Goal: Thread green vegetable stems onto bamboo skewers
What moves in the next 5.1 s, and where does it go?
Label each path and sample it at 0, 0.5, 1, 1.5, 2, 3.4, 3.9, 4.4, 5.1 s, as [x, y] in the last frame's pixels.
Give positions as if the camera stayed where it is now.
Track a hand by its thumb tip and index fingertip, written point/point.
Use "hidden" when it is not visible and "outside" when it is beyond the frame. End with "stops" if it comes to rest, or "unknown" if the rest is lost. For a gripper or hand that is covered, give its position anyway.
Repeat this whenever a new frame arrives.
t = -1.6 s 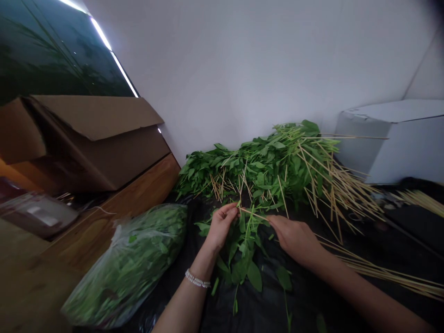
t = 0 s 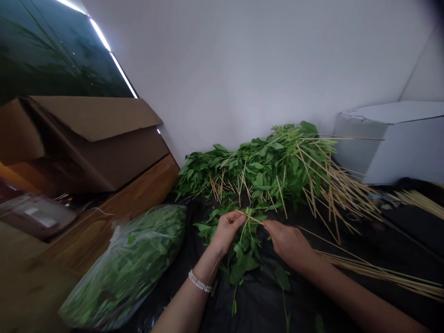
bamboo skewer with greens: [251, 218] [285, 179] [277, 186] [268, 193] [255, 208] [250, 216] stops
leafy green stem: hidden [247, 237] [247, 236] [247, 228] [240, 222] [233, 230] [233, 230] [234, 226] [234, 230]
left hand: [247, 216]/[248, 218] [251, 226]/[249, 224] [242, 237]/[242, 232] [239, 218]/[237, 216] [231, 210]/[227, 200] [235, 210]/[233, 201] [237, 212]/[235, 207] [235, 209]/[235, 205] [239, 217]/[238, 213]
right hand: [271, 230]/[262, 229] [298, 198]/[294, 194] [292, 203]/[287, 198] [285, 209]/[279, 205] [274, 219]/[267, 217] [270, 226]/[261, 223] [272, 227]/[263, 227] [270, 226]/[263, 225] [270, 229]/[261, 230]

